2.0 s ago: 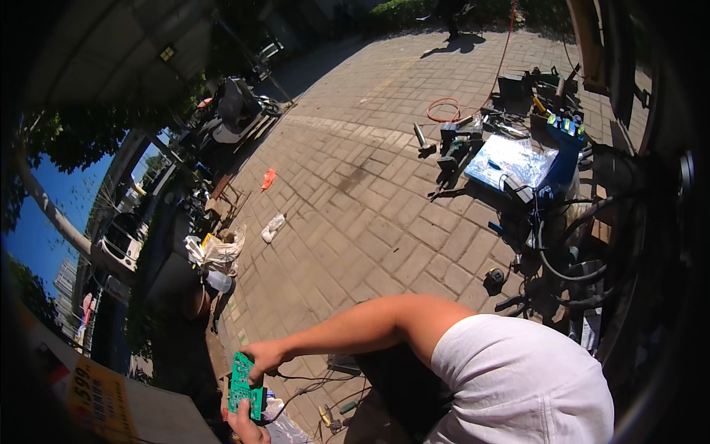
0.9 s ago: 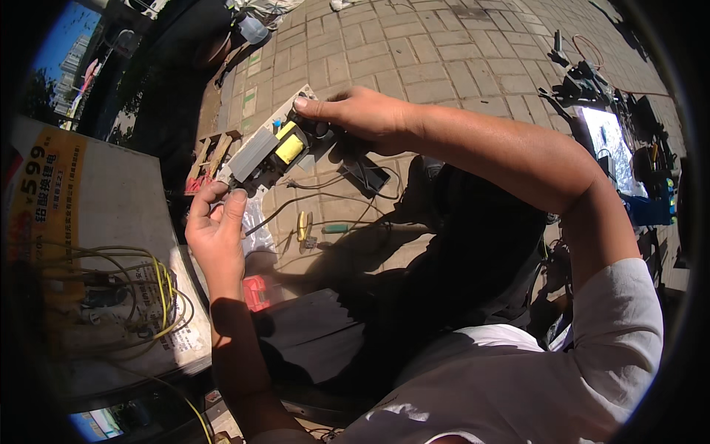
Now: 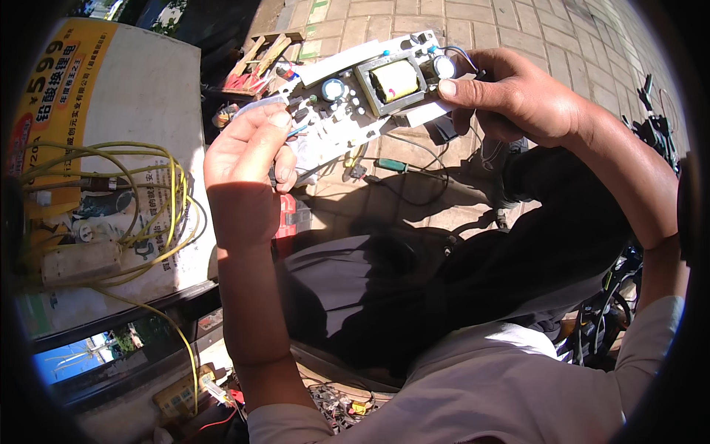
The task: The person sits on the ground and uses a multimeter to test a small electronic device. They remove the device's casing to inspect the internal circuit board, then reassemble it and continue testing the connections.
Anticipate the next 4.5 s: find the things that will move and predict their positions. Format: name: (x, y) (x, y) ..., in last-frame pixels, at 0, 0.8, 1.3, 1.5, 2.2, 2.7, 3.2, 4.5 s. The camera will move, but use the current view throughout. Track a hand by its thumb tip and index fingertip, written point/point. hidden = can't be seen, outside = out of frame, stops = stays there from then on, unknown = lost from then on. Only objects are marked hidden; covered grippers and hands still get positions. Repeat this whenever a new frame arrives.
green circuit board with attached wires: (364, 95) (378, 93) (395, 78) (391, 75) (387, 77) (394, 66) (393, 72) (396, 74)
left hand: (278, 117)/(288, 111) (331, 143)/(298, 111) (323, 146)/(299, 136) (326, 139)/(302, 126) (320, 133)/(301, 123) (315, 127)/(290, 95) (318, 132)/(301, 100) (318, 136)/(299, 105)
right hand: (440, 89)/(449, 101) (456, 47)/(431, 71) (482, 137)/outside (473, 137)/outside (466, 139)/outside (473, 137)/outside (474, 141)/outside (464, 135)/(440, 2)

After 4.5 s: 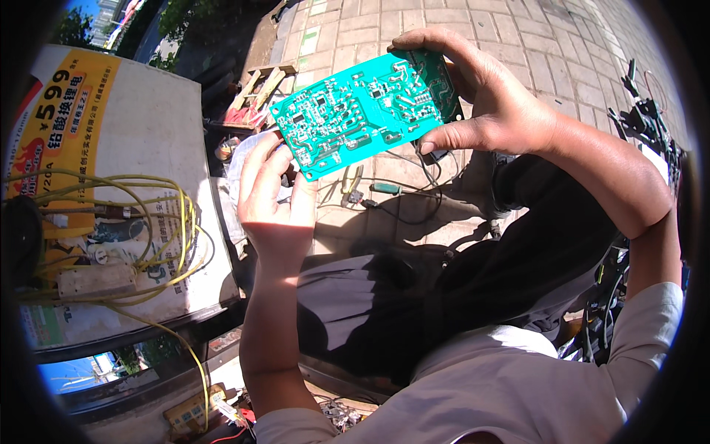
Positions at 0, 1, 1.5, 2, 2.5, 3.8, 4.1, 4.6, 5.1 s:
green circuit board with attached wires: (366, 111) (379, 146) (325, 128) (314, 148) (316, 154) (329, 116) (329, 118) (328, 123) (319, 121)
left hand: (307, 168)/(290, 143) (383, 200)/(352, 124) (339, 168)/(301, 112) (329, 170)/(289, 131) (334, 181)/(292, 145) (339, 144)/(304, 104) (339, 148)/(304, 106) (334, 156)/(303, 112) (333, 147)/(301, 108)
right hand: (428, 157)/(396, 42) (404, 171)/(368, 102) unknown

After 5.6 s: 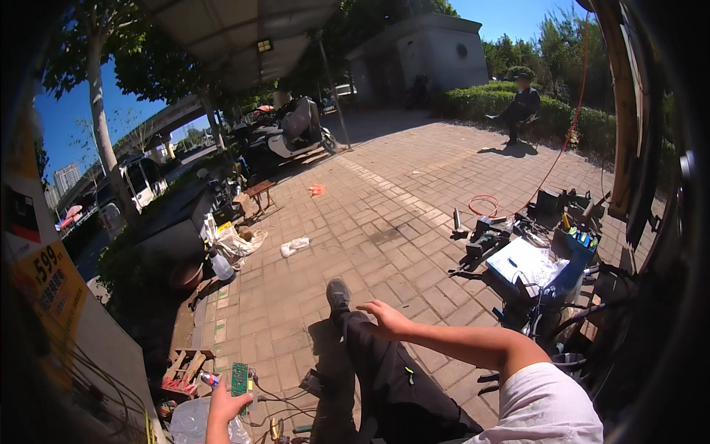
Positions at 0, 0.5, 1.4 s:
green circuit board with attached wires: (240, 381) (238, 384) (251, 393)
left hand: (250, 400)/(223, 379) (250, 399)/(223, 377) (264, 413)/(232, 386)
right hand: (362, 332)/(359, 311) (413, 395)/(405, 389) (347, 394)/(336, 385)

